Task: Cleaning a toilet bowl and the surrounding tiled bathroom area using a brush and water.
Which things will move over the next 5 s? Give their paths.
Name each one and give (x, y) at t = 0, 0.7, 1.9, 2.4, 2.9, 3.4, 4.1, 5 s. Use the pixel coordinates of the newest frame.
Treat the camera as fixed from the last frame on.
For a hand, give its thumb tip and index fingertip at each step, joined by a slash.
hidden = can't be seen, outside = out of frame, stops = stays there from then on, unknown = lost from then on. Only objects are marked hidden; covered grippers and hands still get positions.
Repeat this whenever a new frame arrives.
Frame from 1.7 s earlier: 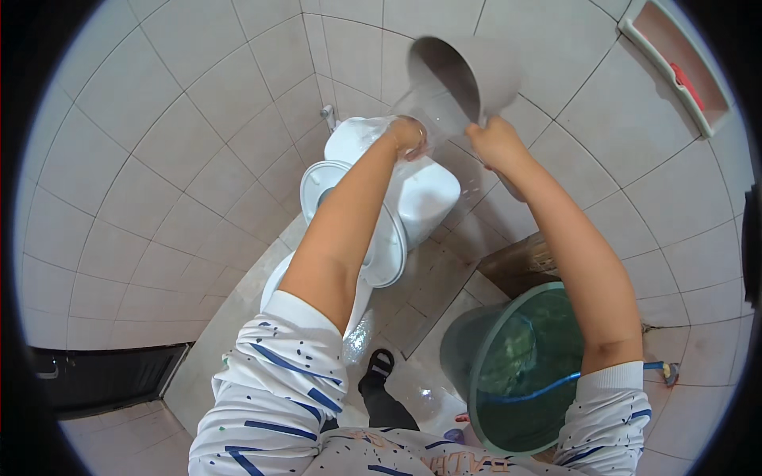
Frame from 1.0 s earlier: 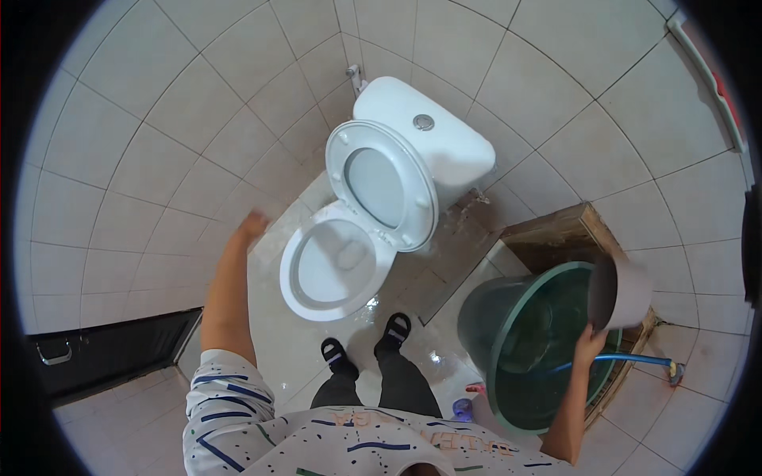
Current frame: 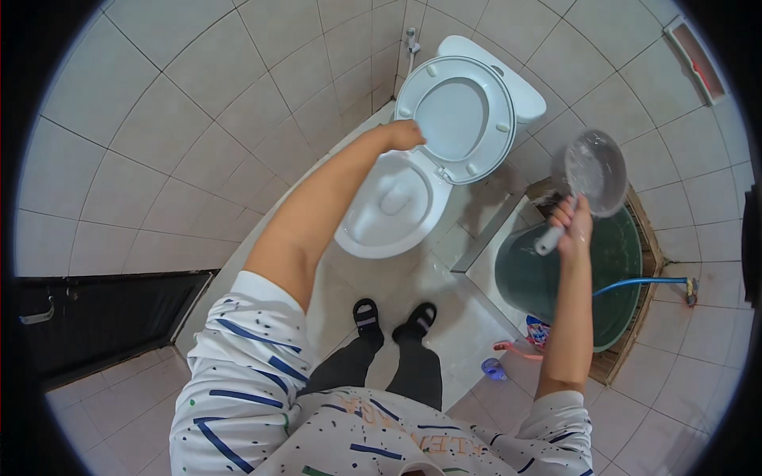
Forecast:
grey plastic water dipper: (592, 175) (403, 95) (513, 210) (468, 275) (410, 172) (488, 200) (633, 306) (629, 244)
left hand: (424, 144)/(419, 136) (371, 135)/(367, 139) (400, 251)/(396, 245) (414, 281)/(415, 282) (383, 209)/(386, 212) (338, 263)/(333, 231) (297, 354)/(295, 353) (574, 286)/(582, 274)
right hand: (580, 191)/(571, 199) (398, 128)/(396, 145) (509, 238)/(518, 246) (481, 308)/(491, 307) (443, 235)/(449, 228) (495, 269)/(504, 249) (608, 326)/(611, 326) (678, 291)/(683, 292)

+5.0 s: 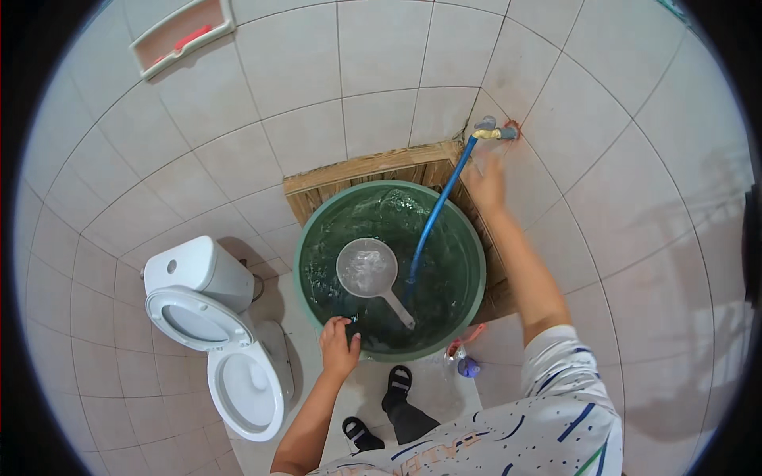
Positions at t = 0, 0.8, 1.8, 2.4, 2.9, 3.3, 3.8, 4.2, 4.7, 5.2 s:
blue rubber hose: (431, 221) (431, 221) (429, 272) (455, 372) (420, 426) (449, 418) (392, 434) (445, 360) (475, 318) (486, 308)
left hand: (355, 337)/(348, 323) (357, 323)/(345, 314) (361, 325)/(351, 322) (396, 366)/(395, 356) (456, 430)/(459, 414) (374, 430)/(381, 427) (373, 314)/(382, 323) (417, 344)/(421, 346) (444, 325)/(445, 329) (472, 326)/(471, 330)
right hand: (475, 165)/(483, 154) (470, 168)/(490, 155) (412, 294)/(413, 307) (532, 303)/(512, 298) (354, 373)/(368, 369) (409, 399)/(413, 397) (391, 435)/(397, 425) (447, 382)/(448, 376) (502, 272)/(508, 259) (502, 262)/(505, 246)

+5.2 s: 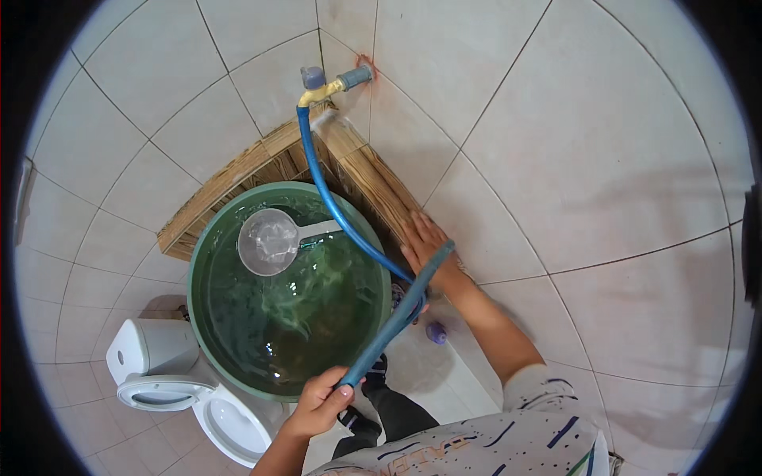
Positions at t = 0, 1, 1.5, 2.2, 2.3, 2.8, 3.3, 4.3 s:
blue rubber hose: (362, 364) (372, 391) (272, 427) (220, 361) (229, 361) (229, 343) (237, 368) (305, 392)
left hand: (351, 388)/(360, 383) (358, 407)/(380, 394) (245, 389)/(284, 362) (184, 305)/(212, 290) (201, 298)/(230, 287) (199, 263)/(224, 252) (187, 220)/(209, 209) (270, 298)/(283, 278)
right hand: (410, 247)/(409, 223) (438, 281)/(433, 261) (436, 195)/(435, 166) (341, 157)/(345, 137) (341, 161)/(344, 141) (322, 144)/(323, 123) (337, 151)/(340, 130) (236, 196)/(243, 184)

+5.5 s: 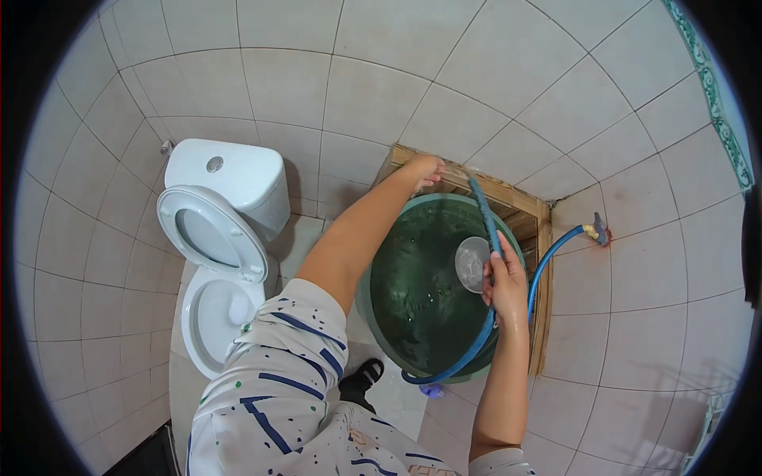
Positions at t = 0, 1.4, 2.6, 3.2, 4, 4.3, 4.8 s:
blue rubber hose: (450, 372) (479, 343) (488, 329) (505, 398) outside outside outside
left hand: (441, 161)/(444, 168) outside outside (472, 184)/(471, 169) outside outside outside

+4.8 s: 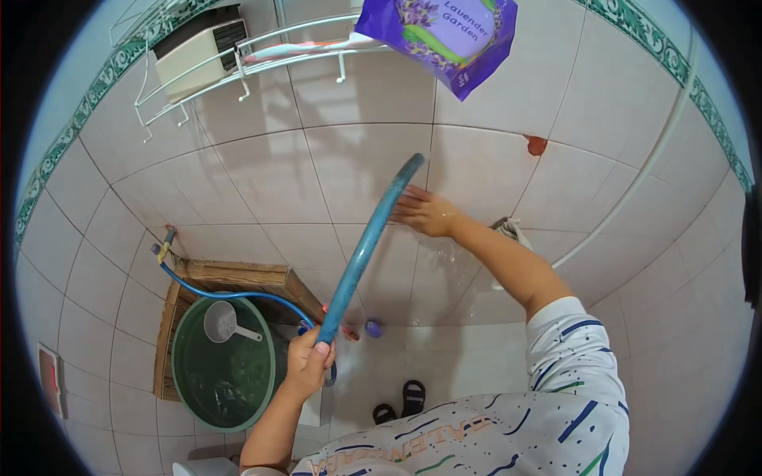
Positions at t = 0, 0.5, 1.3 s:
blue rubber hose: (329, 331) (331, 327) (474, 279)
left hand: (325, 344)/(331, 349) (327, 337)/(334, 342) (490, 282)/(469, 285)
right hand: (403, 221)/(387, 201) (455, 147)/(452, 118) (488, 72)/(470, 44)

